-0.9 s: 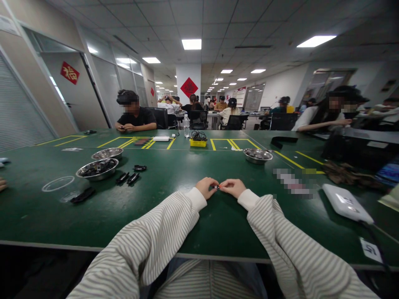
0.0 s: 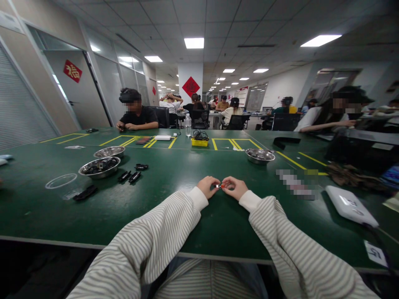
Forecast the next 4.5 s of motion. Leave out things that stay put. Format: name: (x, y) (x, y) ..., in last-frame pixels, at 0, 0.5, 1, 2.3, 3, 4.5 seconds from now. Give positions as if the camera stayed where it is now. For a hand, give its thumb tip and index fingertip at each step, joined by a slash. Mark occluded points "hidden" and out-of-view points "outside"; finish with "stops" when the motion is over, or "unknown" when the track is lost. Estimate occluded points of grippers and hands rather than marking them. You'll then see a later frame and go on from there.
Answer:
small black and silver component: (217, 186) (218, 187) (218, 185) (216, 186) (169, 175) (209, 184)
small orange plastic piece: (223, 186) (223, 187) (223, 186) (221, 185) hidden (215, 184)
left hand: (217, 189)/(219, 185) (218, 189)/(220, 186) (218, 189)/(220, 185) (218, 188)/(221, 184) (171, 176)/(173, 174) (211, 186)/(213, 182)
right hand: (223, 189)/(222, 184) (222, 190)/(222, 186) (222, 189)/(221, 183) (220, 187)/(221, 185) (215, 189)/(214, 189) (214, 186)/(216, 182)

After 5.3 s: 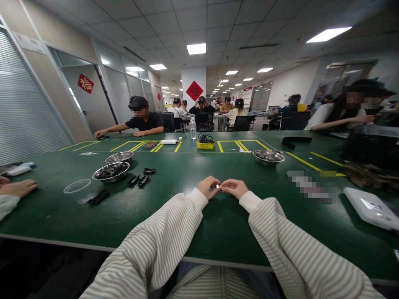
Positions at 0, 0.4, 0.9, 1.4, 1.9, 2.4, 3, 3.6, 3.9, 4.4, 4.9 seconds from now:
small black and silver component: (217, 186) (218, 188) (217, 188) (217, 189) (216, 189) (216, 190) (217, 191) (217, 191) (218, 190) (218, 190) (232, 183)
small orange plastic piece: (223, 187) hidden hidden hidden (221, 190) hidden hidden hidden hidden hidden (235, 183)
left hand: (220, 188)/(220, 186) (220, 190)/(220, 186) (220, 196)/(221, 192) (221, 195)/(223, 190) (220, 195)/(222, 190) (220, 196)/(222, 193) (220, 197)/(221, 193) (219, 196)/(220, 193) (219, 194)/(220, 191) stops
right hand: (222, 190)/(222, 187) (222, 190)/(221, 187) (221, 193)/(222, 193) (222, 192)/(222, 192) (222, 192)/(223, 192) (222, 193)/(222, 190) (222, 193)/(221, 191) (221, 193)/(220, 191) (221, 192)/(221, 191) (221, 194)/(220, 189) (233, 185)/(232, 182)

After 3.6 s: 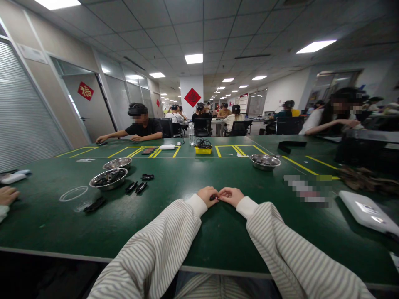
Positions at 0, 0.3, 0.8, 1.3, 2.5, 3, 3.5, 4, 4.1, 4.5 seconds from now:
small black and silver component: (216, 197) (216, 196) (216, 196) (230, 188) (264, 181) (265, 181) (265, 182) (266, 181) (266, 183) (261, 183)
small orange plastic piece: hidden hidden hidden (233, 188) (266, 182) (268, 182) (267, 183) (269, 182) (269, 183) (264, 183)
left hand: (218, 202)/(219, 199) (218, 200)/(219, 197) (217, 199)/(218, 196) (216, 199)/(218, 191) (216, 199)/(219, 196) (216, 199)/(219, 196) (205, 196)/(205, 192) (145, 186)/(141, 182) (152, 187)/(148, 182) (162, 187)/(161, 182)
right hand: (219, 199)/(219, 196) (219, 197)/(219, 196) (219, 199)/(218, 195) (231, 190)/(230, 187) (264, 182)/(268, 184) (264, 182)/(270, 184) (266, 183)/(272, 185) (267, 183)/(273, 184) (266, 183)/(273, 184) (261, 185)/(266, 185)

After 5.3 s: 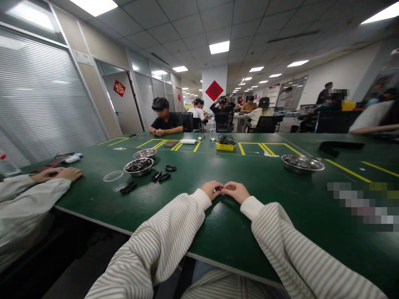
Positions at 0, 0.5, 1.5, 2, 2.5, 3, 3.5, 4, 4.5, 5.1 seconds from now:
small black and silver component: (219, 189) (221, 190) hidden hidden (190, 173) (200, 179) (213, 186) (228, 195) (235, 195) (236, 195)
small orange plastic piece: (224, 190) (226, 188) hidden hidden (248, 201) (249, 200) (247, 200) (247, 198) (242, 196) (241, 196)
left hand: (221, 193)/(223, 189) (222, 194)/(223, 188) (193, 174)/(195, 174) (201, 174)/(202, 174) (251, 208)/(252, 201) (192, 175)/(195, 171) (227, 197)/(230, 192) (231, 200)/(231, 196) (236, 199)/(237, 195) (238, 199)/(237, 196)
right hand: (222, 191)/(224, 190) (223, 190)/(226, 189) (242, 192)/(240, 193) (242, 193)/(240, 195) (250, 194)/(248, 195) (248, 203)/(245, 199) (245, 202)/(244, 199) (245, 201)/(244, 198) (241, 199)/(239, 195) (241, 198)/(240, 197)

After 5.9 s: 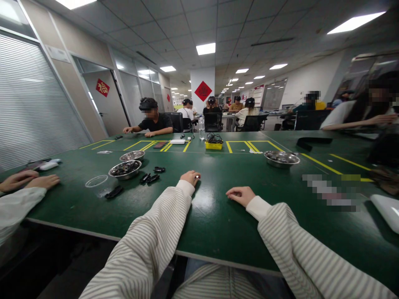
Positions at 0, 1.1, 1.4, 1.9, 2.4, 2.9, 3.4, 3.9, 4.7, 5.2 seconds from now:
small black and silver component: (197, 177) (184, 172) (184, 172) (202, 180) (225, 191) (224, 191) hidden hidden (185, 172) (194, 177)
left hand: (199, 179)/(201, 178) (229, 199)/(231, 197) (205, 181)/(207, 175) (207, 185)/(207, 179) (224, 195)/(227, 191) (227, 196)/(228, 191) (222, 191)/(225, 190) (186, 174)/(189, 171) (232, 201)/(232, 198) (193, 176)/(194, 169)
right hand: (230, 196)/(226, 196) (234, 191)/(232, 192) (232, 197)/(231, 195) (231, 196)/(229, 194) (230, 195)/(227, 192) (229, 196)/(229, 193) (229, 195)/(231, 193) (229, 195)/(229, 196) (234, 187)/(234, 189) (233, 199)/(232, 197)

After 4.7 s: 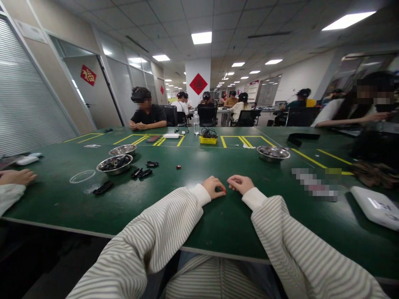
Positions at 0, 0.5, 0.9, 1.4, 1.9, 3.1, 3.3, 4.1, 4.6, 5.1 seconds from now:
small black and silver component: (178, 167) (188, 171) (196, 175) (218, 186) stops
small orange plastic piece: hidden (225, 192) (224, 190) (223, 186) stops
left hand: (225, 194)/(225, 192) (187, 171)/(188, 164) (198, 178)/(200, 173) (220, 189)/(221, 185) stops
right hand: (228, 181)/(227, 183) (226, 193)/(225, 190) (224, 192)/(223, 191) (222, 189)/(221, 187) stops

